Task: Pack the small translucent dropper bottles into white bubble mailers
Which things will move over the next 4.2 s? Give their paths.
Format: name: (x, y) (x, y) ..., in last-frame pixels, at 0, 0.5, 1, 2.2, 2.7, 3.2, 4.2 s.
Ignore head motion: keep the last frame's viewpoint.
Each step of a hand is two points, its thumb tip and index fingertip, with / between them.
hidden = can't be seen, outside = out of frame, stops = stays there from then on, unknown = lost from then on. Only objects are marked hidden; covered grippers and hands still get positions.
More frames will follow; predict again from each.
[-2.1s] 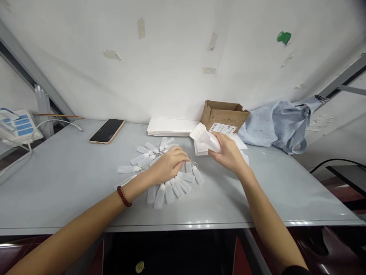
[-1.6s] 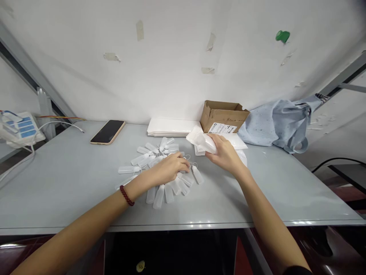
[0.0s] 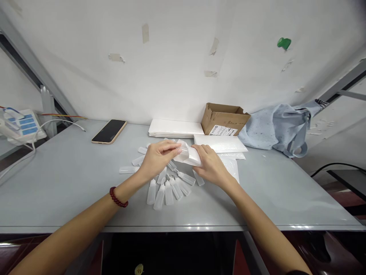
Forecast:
white bubble mailer: (208, 162) (209, 165) (211, 164) (224, 159) (221, 160) (215, 169) (212, 165)
small translucent dropper bottle: (198, 178) (198, 178) (198, 178) (204, 176) (188, 151) hidden hidden
left hand: (182, 150)/(184, 145) (183, 155)/(186, 152) (185, 164)/(189, 175) (193, 177)/(197, 179) (176, 154)/(182, 157) (183, 167)/(187, 176) (181, 154)/(184, 151)
right hand: (197, 165)/(190, 150) (195, 167)/(189, 151) (196, 167)/(189, 152) (212, 160)/(207, 143) (210, 164)/(202, 145) (195, 172)/(187, 152) (197, 169)/(191, 147)

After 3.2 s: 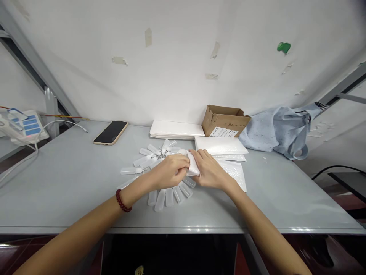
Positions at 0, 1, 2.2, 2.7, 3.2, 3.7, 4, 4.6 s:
white bubble mailer: (216, 170) (213, 167) (214, 166) (220, 170) (223, 159) (222, 143) stops
left hand: (184, 169)/(188, 177) (182, 156)/(185, 152) (181, 160)/(190, 157) (183, 158)/(190, 159) (193, 159)/(188, 170) (205, 141)/(206, 148) (202, 139)/(198, 152) (176, 133)/(177, 135)
right hand: (195, 173)/(188, 153) (198, 170)/(192, 148) (193, 162)/(190, 153) (198, 162)/(189, 160) (204, 148)/(204, 144) (212, 145)/(214, 136) (211, 148)/(214, 139) (209, 148)/(215, 139)

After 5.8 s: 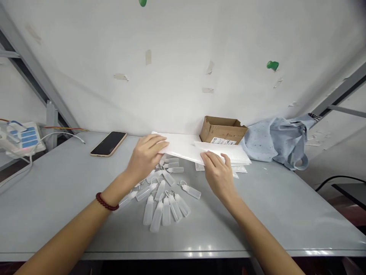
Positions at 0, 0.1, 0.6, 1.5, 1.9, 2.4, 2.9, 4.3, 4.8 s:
white bubble mailer: (186, 147) (188, 151) (201, 174) (228, 176) (227, 183) (216, 188) (217, 186) (211, 190) (216, 182)
small translucent dropper bottle: (192, 192) (192, 192) (192, 192) (192, 192) (191, 192) (182, 176) hidden hidden hidden
small translucent dropper bottle: (182, 205) (182, 205) (182, 205) (182, 205) (182, 205) (182, 205) (182, 205) (181, 179) hidden
left hand: (164, 149)/(171, 146) (162, 146)/(165, 146) (180, 159)/(180, 156) (185, 187)/(190, 186) (182, 189)/(187, 188) (179, 177)/(184, 178) (177, 177)/(179, 178) (178, 174)/(181, 180) (172, 175)/(177, 178)
right hand: (209, 160)/(201, 155) (209, 158)/(206, 154) (182, 185)/(195, 150) (208, 174)/(204, 159) (206, 183)/(200, 164) (197, 190)/(188, 169) (200, 183)/(192, 165) (195, 190)/(185, 168) (201, 181)/(196, 158)

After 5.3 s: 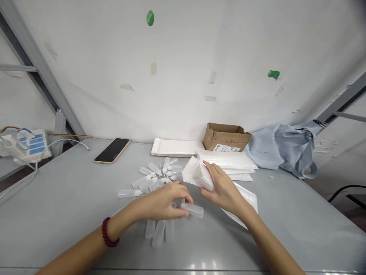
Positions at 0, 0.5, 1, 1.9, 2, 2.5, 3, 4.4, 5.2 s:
white bubble mailer: (222, 189) (218, 192) (217, 202) (216, 198) (216, 198) (217, 200) (216, 201) (224, 207) (230, 205)
small translucent dropper bottle: (193, 209) (176, 176) hidden hidden hidden hidden hidden hidden hidden
left hand: (186, 213)/(193, 208) (179, 180)/(182, 174) (184, 188)/(181, 200) (178, 188)/(186, 196) (178, 190)/(183, 200) (186, 198)/(184, 209) (181, 181)/(178, 186) (186, 196)/(187, 196) (196, 215)/(197, 217)
right hand: (204, 187)/(200, 164) (201, 192)/(196, 167) (195, 203)/(185, 177) (196, 201)/(188, 173) (195, 202)/(188, 174) (195, 205)/(187, 176) (195, 212)/(187, 177) (198, 205)/(197, 203) (200, 225)/(195, 195)

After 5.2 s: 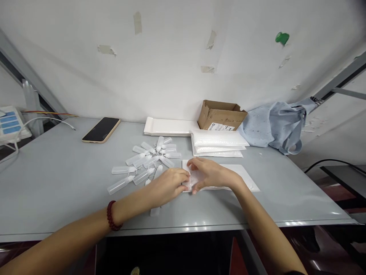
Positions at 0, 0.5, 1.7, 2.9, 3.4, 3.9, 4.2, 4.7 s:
white bubble mailer: (220, 176) (221, 173) (223, 134) stops
white bubble mailer: (171, 126) (171, 126) (171, 126) (171, 126) (171, 126) (173, 124) (165, 122) (182, 127)
left hand: (188, 186)/(189, 188) (183, 189)/(188, 183) (201, 129)/(197, 133) (169, 132)/(170, 130) (168, 130)/(169, 133) (167, 130)/(166, 135) (157, 128)/(156, 133) (147, 137)/(148, 143)
right hand: (192, 194)/(188, 170) (196, 181)/(191, 181) (216, 141)/(216, 131) (205, 144)/(206, 134) (204, 144)/(205, 135) (199, 147)/(201, 137) (199, 148)/(200, 138) (192, 153)/(198, 136)

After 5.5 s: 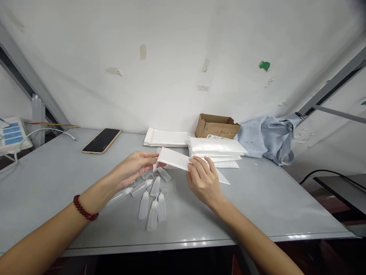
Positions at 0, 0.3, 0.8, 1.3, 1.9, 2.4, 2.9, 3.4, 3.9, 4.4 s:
white bubble mailer: (190, 163) (191, 163) (195, 180) (200, 183) (197, 185) (204, 174) (205, 182) (204, 184) (204, 187) (204, 180)
small translucent dropper bottle: (153, 215) (153, 215) (153, 215) (153, 215) (153, 215) (153, 215) (157, 212) (166, 176) hidden hidden
small translucent dropper bottle: (162, 208) (162, 208) (162, 208) (162, 208) (162, 208) (162, 208) (165, 207) (170, 205) stops
left hand: (159, 157)/(165, 158) (157, 149)/(163, 153) (171, 177)/(174, 168) (176, 183)/(168, 182) (172, 182)/(166, 183) (159, 194)/(168, 195) (158, 195)/(161, 200) (160, 172)/(161, 176) (177, 185)/(182, 191) (162, 193)/(163, 196)
right hand: (192, 168)/(187, 168) (193, 168)/(186, 167) (176, 191)/(177, 160) (174, 194)/(175, 160) (178, 192)/(175, 160) (195, 179)/(188, 159) (190, 187)/(181, 169) (187, 192)/(177, 170) (185, 193)/(177, 164) (189, 185)/(184, 158)

